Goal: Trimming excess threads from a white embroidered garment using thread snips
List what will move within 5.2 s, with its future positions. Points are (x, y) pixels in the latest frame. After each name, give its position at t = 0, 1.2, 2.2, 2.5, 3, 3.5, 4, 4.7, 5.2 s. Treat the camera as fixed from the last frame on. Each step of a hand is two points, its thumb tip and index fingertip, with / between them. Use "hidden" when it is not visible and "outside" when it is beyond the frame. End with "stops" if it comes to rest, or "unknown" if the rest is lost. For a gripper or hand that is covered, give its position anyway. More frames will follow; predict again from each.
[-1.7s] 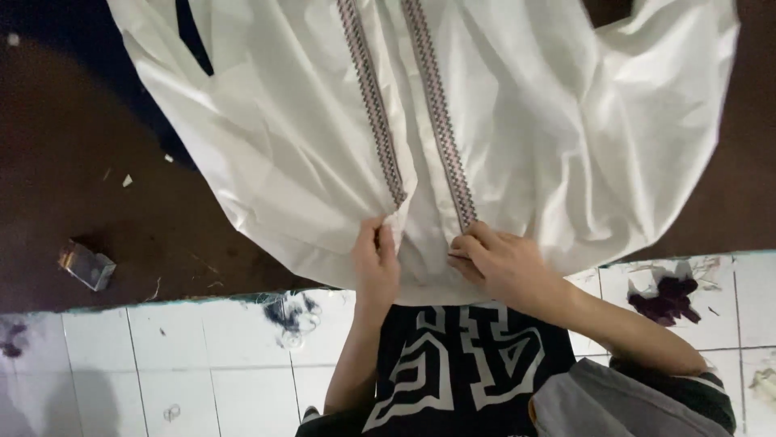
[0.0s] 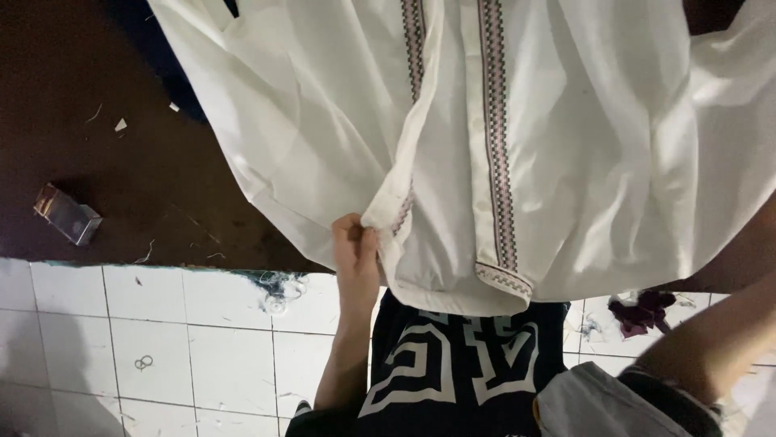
white embroidered shirt: (455, 109) (448, 119) (451, 126) (447, 118) (450, 111) (461, 94) (456, 80) (446, 69) (462, 68)
yellow thread snips: hidden (500, 238) (420, 264) (426, 263) (438, 288) outside outside stops
left hand: (370, 232)/(367, 222) (400, 241)/(406, 239) (413, 248)/(416, 244) (422, 251)/(420, 247) (404, 238)/(408, 240) (428, 244)/(423, 237) (487, 259)/(492, 221) (489, 259)/(478, 212) (508, 249)/(490, 199)

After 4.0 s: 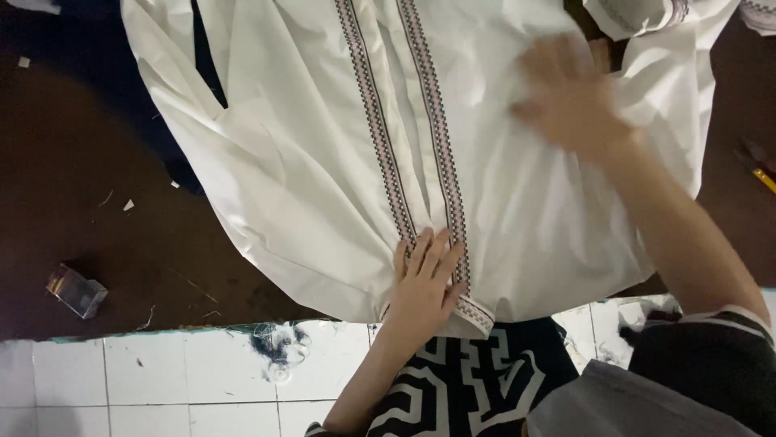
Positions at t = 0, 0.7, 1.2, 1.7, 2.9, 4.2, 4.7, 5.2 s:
white embroidered shirt: (415, 134) (403, 126) (417, 123) (428, 142) (422, 142) (423, 146) (424, 137) (421, 128)
left hand: (465, 282)/(463, 247) (466, 282)/(449, 240) (480, 270)/(458, 227) (457, 269)/(444, 256) (434, 266)/(430, 248) (429, 271)/(430, 268) stops
right hand: (517, 110)/(530, 58) (414, 83)/(428, 35) (495, 41)/outside (479, 287)/(484, 284) (476, 299)/(466, 290) (446, 268)/(456, 270) (436, 266)/(443, 262) (445, 269)/(451, 265)

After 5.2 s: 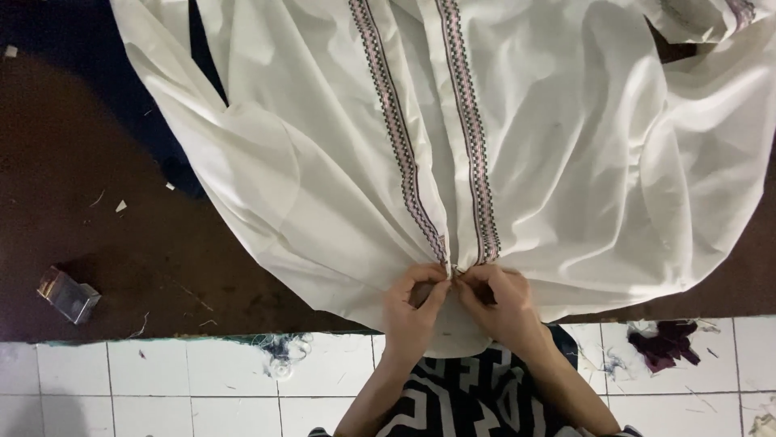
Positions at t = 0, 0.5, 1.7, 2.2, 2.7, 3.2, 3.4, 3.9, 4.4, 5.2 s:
white embroidered shirt: (436, 131) (440, 139) (437, 129) (441, 135) (442, 139) (443, 140) (443, 138) (443, 145) (441, 153) (434, 134)
left hand: (446, 283)/(448, 283) (443, 285)/(447, 284) (439, 266)/(436, 267) (431, 273)/(435, 279) (444, 274)/(442, 277) (435, 287)/(434, 265) (433, 286)/(432, 270) (453, 283)/(446, 267) (450, 280)/(444, 269) (438, 303)/(435, 273)
right hand: (459, 285)/(466, 281) (457, 288)/(462, 280) (446, 267)/(454, 259) (447, 275)/(454, 270) (452, 273)/(452, 266) (454, 279)/(458, 265) (454, 279)/(453, 265) (457, 284)/(452, 288) (456, 291)/(459, 284) (457, 309)/(467, 275)

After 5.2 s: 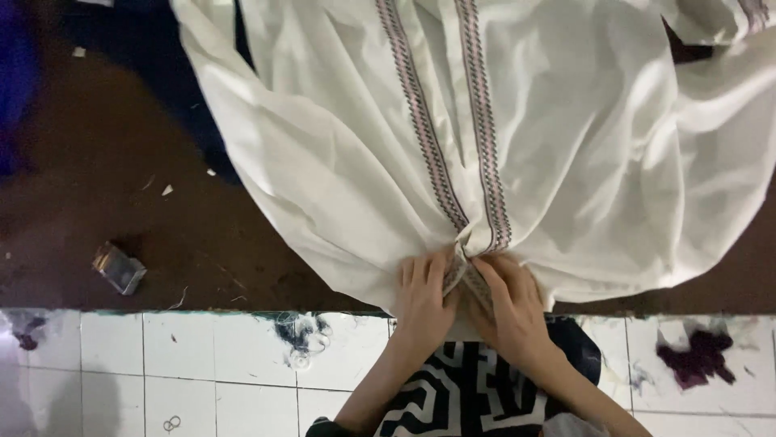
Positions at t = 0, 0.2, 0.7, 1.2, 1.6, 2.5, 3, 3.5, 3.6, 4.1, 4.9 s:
white embroidered shirt: (451, 124) (454, 127) (451, 122) (449, 126) (446, 130) (450, 137) (457, 141) (453, 142) stops
left hand: (451, 286)/(449, 257) (444, 290)/(451, 262) (443, 294)/(454, 261) (439, 290)/(466, 263) (474, 306)/(471, 269) (456, 285)/(467, 260) (446, 291)/(457, 264) (450, 291)/(458, 280) (454, 293)/(460, 284) (467, 312)/(457, 301) (450, 221)/(434, 219)
right hand: (468, 291)/(478, 257) (482, 293)/(478, 258) (503, 295)/(473, 268) (450, 150)/(487, 150) (462, 117)/(470, 124) (465, 217)/(472, 160) (480, 313)/(473, 244) (488, 293)/(479, 240) (474, 270)/(466, 222) (473, 254)/(466, 206) (448, 288)/(453, 257)

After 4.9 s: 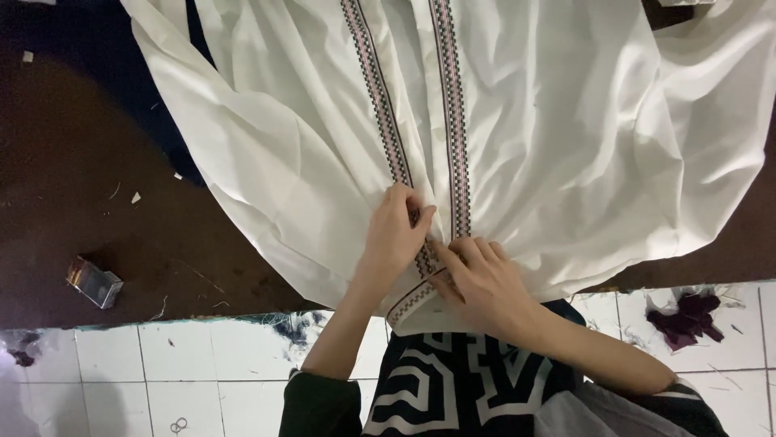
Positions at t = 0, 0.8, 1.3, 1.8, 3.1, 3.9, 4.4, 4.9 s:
left hand: (430, 208)/(413, 207) (442, 208)/(414, 205) (449, 220)/(413, 201) (419, 213)/(409, 207) (431, 215)/(433, 214) (415, 222)/(424, 200) (423, 208)/(424, 214) (430, 219)/(427, 218)
right hand: (431, 277)/(434, 245) (424, 275)/(429, 253) (459, 220)/(457, 211) (445, 232)/(438, 217) (441, 217)/(437, 213) stops

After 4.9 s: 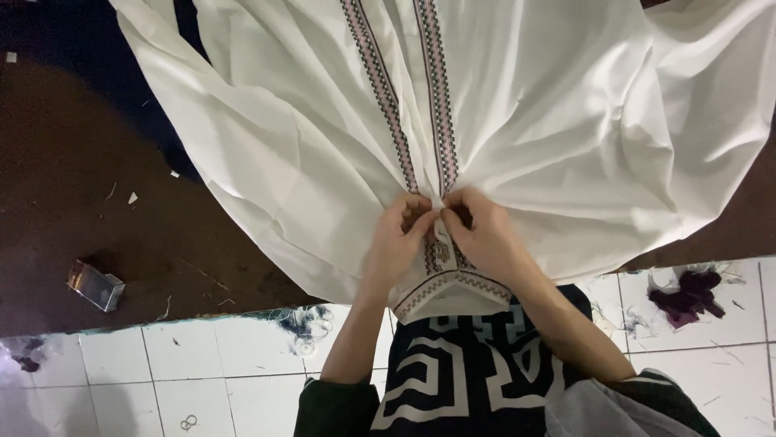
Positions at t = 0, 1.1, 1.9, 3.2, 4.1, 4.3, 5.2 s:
white embroidered shirt: (420, 124) (412, 82) (413, 87) (410, 88) (416, 84) stops
left hand: (435, 209)/(432, 209) (405, 155)/(402, 139) (412, 147)/(408, 143) (419, 130)/(422, 133) (432, 130)/(431, 125) (433, 130)/(431, 123) (413, 59)/(395, 68)
right hand: (447, 210)/(444, 204) (449, 144)/(448, 135) (434, 145)/(450, 138) (431, 131)/(433, 136) (443, 122)/(441, 121) (444, 125)/(442, 123) (426, 138)/(425, 126)

